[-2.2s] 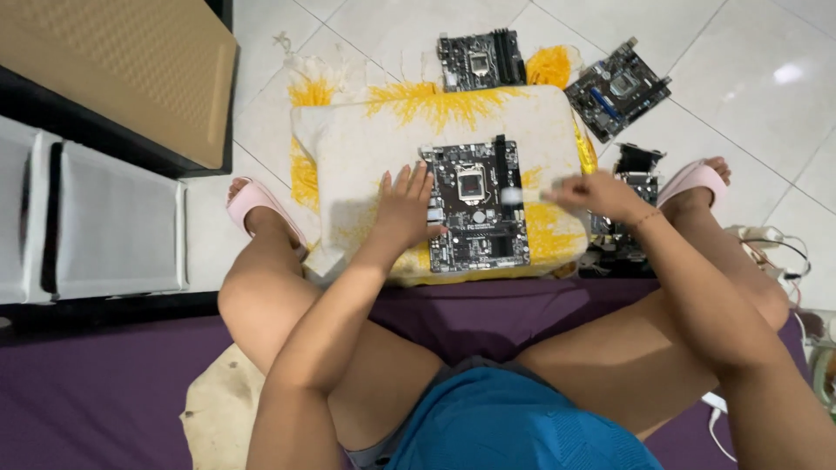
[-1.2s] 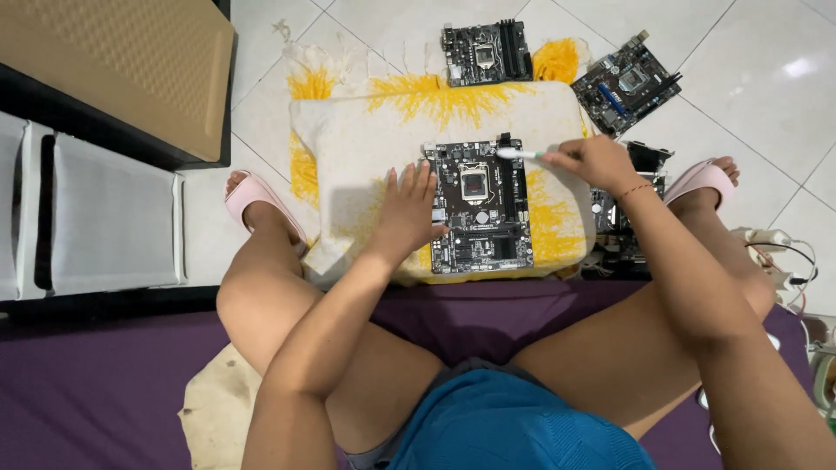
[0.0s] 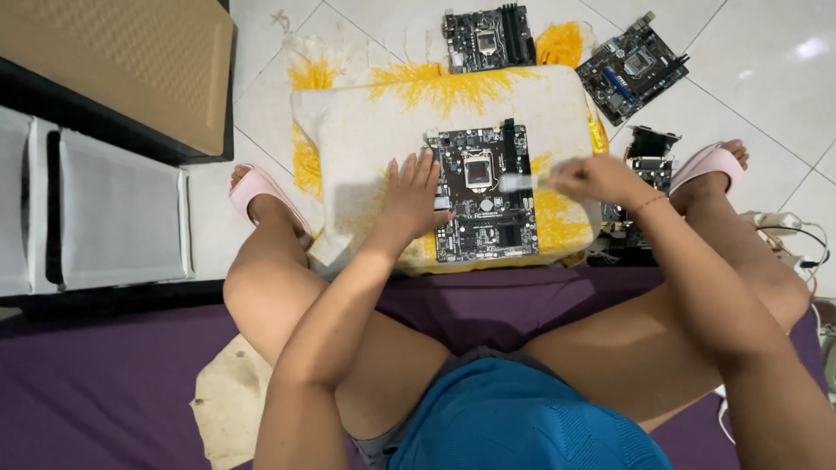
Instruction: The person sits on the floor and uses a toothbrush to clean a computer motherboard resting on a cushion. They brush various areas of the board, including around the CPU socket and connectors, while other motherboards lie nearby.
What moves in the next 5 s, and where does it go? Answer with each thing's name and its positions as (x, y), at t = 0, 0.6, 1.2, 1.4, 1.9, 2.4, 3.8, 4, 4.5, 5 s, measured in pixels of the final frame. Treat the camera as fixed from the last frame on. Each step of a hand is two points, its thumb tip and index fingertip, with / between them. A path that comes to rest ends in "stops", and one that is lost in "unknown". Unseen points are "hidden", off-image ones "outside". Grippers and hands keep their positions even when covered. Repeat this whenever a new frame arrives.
white and green toothbrush: (551, 181) (556, 176) (564, 175) (567, 171) (567, 174) (568, 165) (566, 161) (570, 168) (569, 160) (567, 152)
right hand: (548, 188)/(565, 197) (552, 181)/(573, 200) (561, 181)/(581, 197) (567, 178)/(579, 193) (558, 176)/(585, 197) (565, 169)/(588, 188) (558, 163)/(583, 185) (563, 172)/(589, 190) (566, 163)/(587, 184) (563, 156)/(579, 172)

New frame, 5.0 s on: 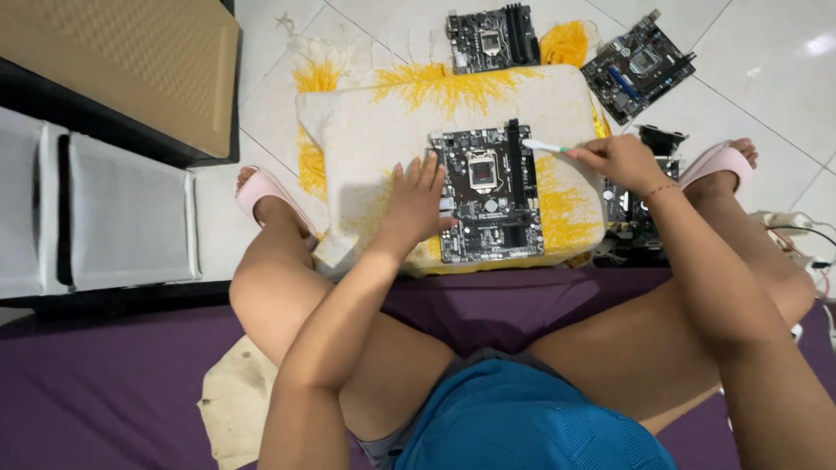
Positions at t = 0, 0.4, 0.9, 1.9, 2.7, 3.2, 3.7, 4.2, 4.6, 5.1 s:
white and green toothbrush: (572, 151) (563, 155) (552, 135) (556, 138) (564, 138) (556, 141) (555, 150) (559, 157) (565, 160) (567, 162)
right hand: (569, 156)/(585, 172) (561, 157)/(585, 179) (550, 140)/(567, 150) (549, 142)/(566, 160) (559, 140)/(576, 160) (553, 142)/(572, 163) (552, 155)/(571, 172) (557, 163)/(575, 181) (563, 168)/(584, 185) (567, 165)/(585, 176)

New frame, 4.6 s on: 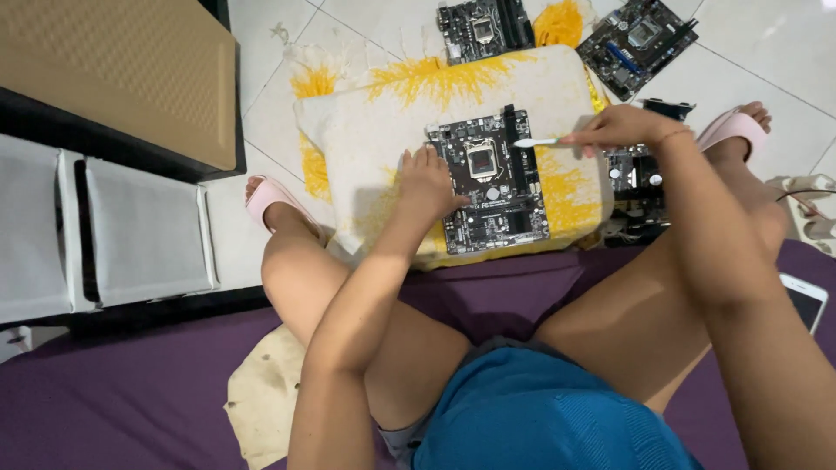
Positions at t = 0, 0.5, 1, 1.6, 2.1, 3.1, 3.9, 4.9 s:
white and green toothbrush: (566, 140) (569, 142) (575, 146) (573, 137) (557, 153) (572, 155) (561, 161) (534, 193)
right hand: (565, 148)/(588, 163) (569, 145)/(589, 154) (574, 150)/(603, 156) (569, 137)/(610, 140) (551, 155)/(592, 162) (573, 159)/(605, 159) (556, 162)/(603, 163) (525, 196)/(572, 200)

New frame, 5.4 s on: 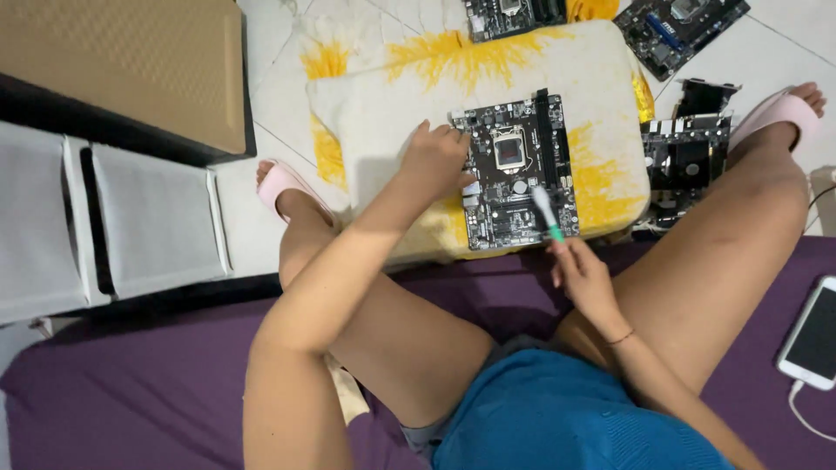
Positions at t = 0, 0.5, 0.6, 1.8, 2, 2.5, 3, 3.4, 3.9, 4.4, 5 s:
white and green toothbrush: (556, 235) (541, 245) (526, 251) (543, 248) (513, 258) (544, 247) (516, 258) (509, 260) (520, 259) (524, 265) (516, 275)
left hand: (472, 179)/(464, 139) (474, 182)/(461, 130) (476, 185)/(458, 136) (475, 180)/(456, 140) (476, 182)/(456, 141) (475, 186)/(458, 135) (467, 200)/(463, 128) (469, 201)/(463, 124) (476, 211)/(471, 118) stops
right hand: (560, 243)/(551, 252) (543, 258)/(529, 264) (528, 260)/(516, 268) (542, 252)/(527, 265) (514, 259)/(502, 275) (543, 249)/(527, 263) (515, 259)/(502, 276) (510, 261)/(498, 278) (519, 262)/(507, 280) (525, 269)/(517, 291) (518, 276)/(514, 301)

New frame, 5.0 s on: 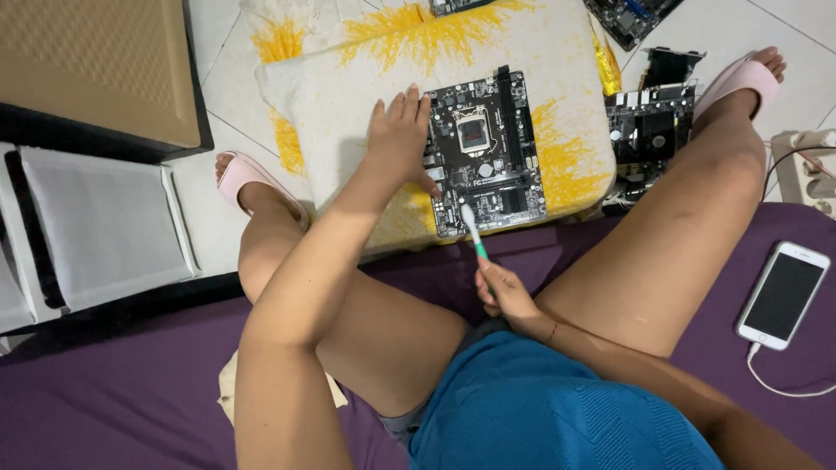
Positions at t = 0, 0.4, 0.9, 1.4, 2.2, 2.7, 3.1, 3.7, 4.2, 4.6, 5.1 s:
white and green toothbrush: (483, 257) (491, 254) (492, 254) (481, 255) (485, 252) (477, 257) (494, 238) (477, 243) (499, 234) (509, 231) (484, 241)
right hand: (484, 259)/(482, 284) (490, 258)/(487, 282) (490, 257)/(489, 283) (480, 259)/(480, 284) (485, 257)/(481, 280) (476, 260)/(470, 281) (490, 242)/(478, 261) (477, 243)/(465, 263) (499, 238)/(483, 254) (509, 231)/(493, 248) (484, 246)/(474, 265)

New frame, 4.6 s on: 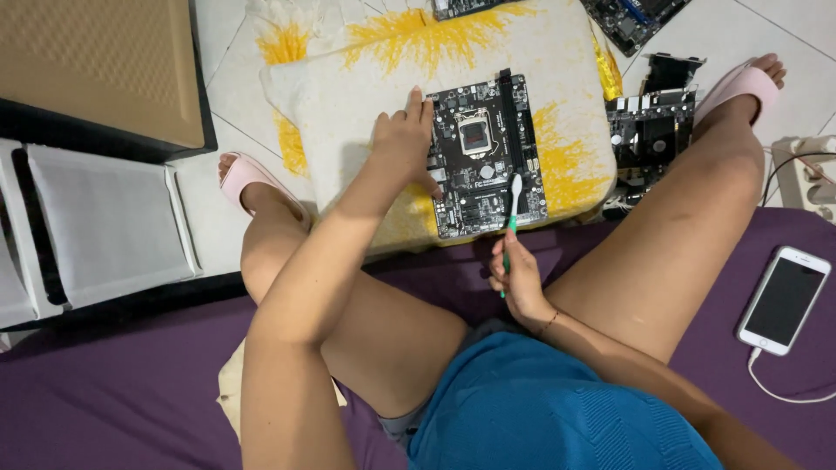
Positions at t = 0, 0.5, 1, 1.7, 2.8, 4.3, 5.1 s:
white and green toothbrush: (511, 232) (486, 242) (502, 237) (504, 236) (511, 233) (507, 232) (473, 249)
left hand: (440, 198)/(430, 106) (445, 200)/(431, 99) (445, 200)/(430, 99) (444, 200)/(430, 100) (442, 201)/(449, 132) (441, 197)/(446, 133) (441, 197)/(442, 132)
right hand: (511, 232)/(494, 249) (486, 246)/(475, 266) (502, 241)/(490, 256) (502, 240)/(491, 258) (510, 233)/(494, 249) (507, 234)/(491, 248) (475, 249)/(463, 266)

